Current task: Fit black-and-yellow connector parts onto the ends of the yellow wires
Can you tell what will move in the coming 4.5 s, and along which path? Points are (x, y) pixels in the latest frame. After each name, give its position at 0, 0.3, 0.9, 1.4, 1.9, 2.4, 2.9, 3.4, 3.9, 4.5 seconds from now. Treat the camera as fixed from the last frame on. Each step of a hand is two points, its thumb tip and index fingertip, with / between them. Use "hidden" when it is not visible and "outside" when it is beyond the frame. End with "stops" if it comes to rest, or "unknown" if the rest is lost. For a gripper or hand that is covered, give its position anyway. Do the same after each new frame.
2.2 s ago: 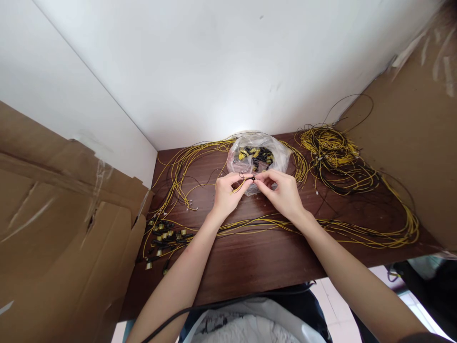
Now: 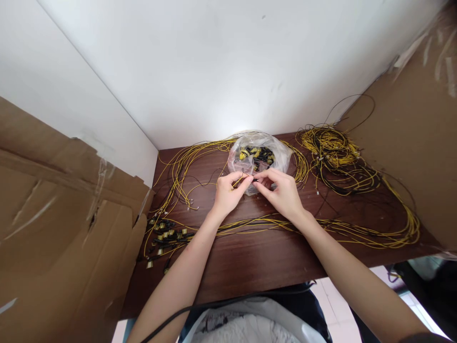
small black-and-yellow connector: (255, 179) (255, 179) (255, 178) (255, 179) (254, 181) (253, 181) (253, 181) (248, 181) (245, 180) (244, 175)
left hand: (252, 179)/(253, 181) (251, 177)/(252, 181) (251, 177)/(251, 180) (253, 181)/(253, 177) (253, 181)/(253, 173) (253, 181)/(253, 173) (251, 179)/(252, 176) (249, 176)/(247, 176) (248, 175)/(247, 176) (248, 177)/(245, 171)
right hand: (256, 183)/(253, 181) (256, 182)/(255, 181) (257, 182)/(254, 176) (257, 183)/(255, 182) (255, 185)/(255, 185) (254, 186)/(255, 186) (254, 185)/(253, 180) (255, 184)/(250, 177) (260, 171)/(253, 165) (259, 169)/(254, 168)

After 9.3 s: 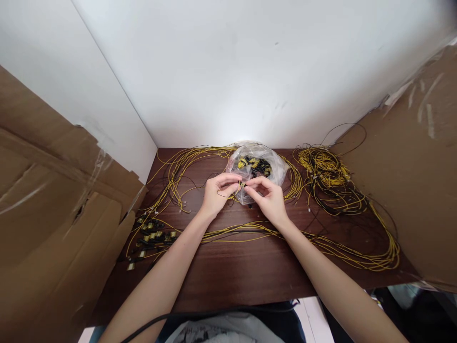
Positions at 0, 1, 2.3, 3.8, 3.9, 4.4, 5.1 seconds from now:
yellow-and-black wire pair: (230, 193) (227, 186) (229, 185) (233, 200) (233, 201) (233, 201) (244, 206)
small black-and-yellow connector: (243, 184) (243, 185) (244, 185) (246, 182) (246, 182) (246, 183) (254, 177)
left hand: (242, 186)/(242, 181) (242, 185)/(244, 181) (243, 184)/(244, 180) (245, 187)/(245, 182) (245, 187)/(245, 182) (245, 186)/(246, 181) (249, 197)/(249, 176)
right hand: (246, 189)/(246, 186) (242, 193)/(241, 181) (244, 192)/(240, 179) (249, 187)/(246, 181) (248, 186)/(247, 181) (249, 186)/(250, 183) (258, 178)/(258, 175)

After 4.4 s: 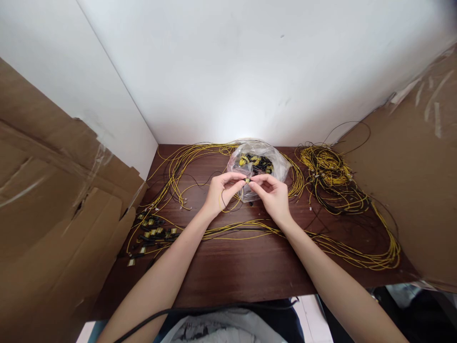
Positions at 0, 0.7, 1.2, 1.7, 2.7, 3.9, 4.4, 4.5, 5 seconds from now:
yellow-and-black wire pair: (234, 198) (245, 204) (262, 196) (263, 196) (248, 185) (281, 119) (328, 101) (329, 94) (279, 141)
small black-and-yellow connector: (248, 180) (256, 175) (284, 166) (286, 167) hidden (194, 162) (177, 159) (178, 160) hidden
left hand: (247, 183)/(247, 179) (251, 194)/(251, 173) (240, 190)/(248, 183) (241, 184)/(246, 183) (241, 178)/(243, 173) (193, 155)/(194, 149) (174, 151)/(173, 144) (174, 151)/(173, 145) (207, 163)/(209, 157)
right hand: (251, 184)/(251, 180) (260, 176)/(260, 172) (279, 170)/(281, 168) (284, 171)/(286, 170) (257, 185)/(255, 199) outside/(409, 68) unknown

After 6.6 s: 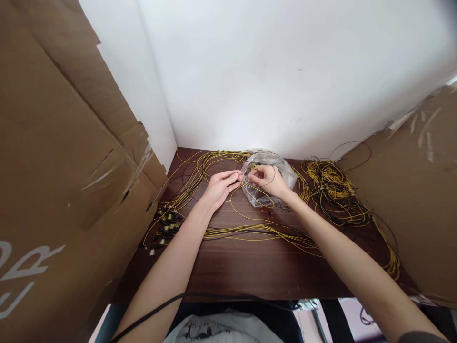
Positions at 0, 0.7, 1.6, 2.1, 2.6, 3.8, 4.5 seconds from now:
yellow-and-black wire pair: (251, 186) (250, 188) (284, 157) (338, 177) (283, 227) (288, 235) (293, 237)
left hand: (239, 175)/(242, 173) (243, 178)/(244, 176) (222, 162)/(224, 160) (205, 156)/(205, 152) (185, 212)/(183, 207) (234, 233)/(234, 238) (234, 237)/(234, 238)
right hand: (250, 176)/(250, 180) (246, 175)/(246, 177) (326, 149)/(327, 155) unknown

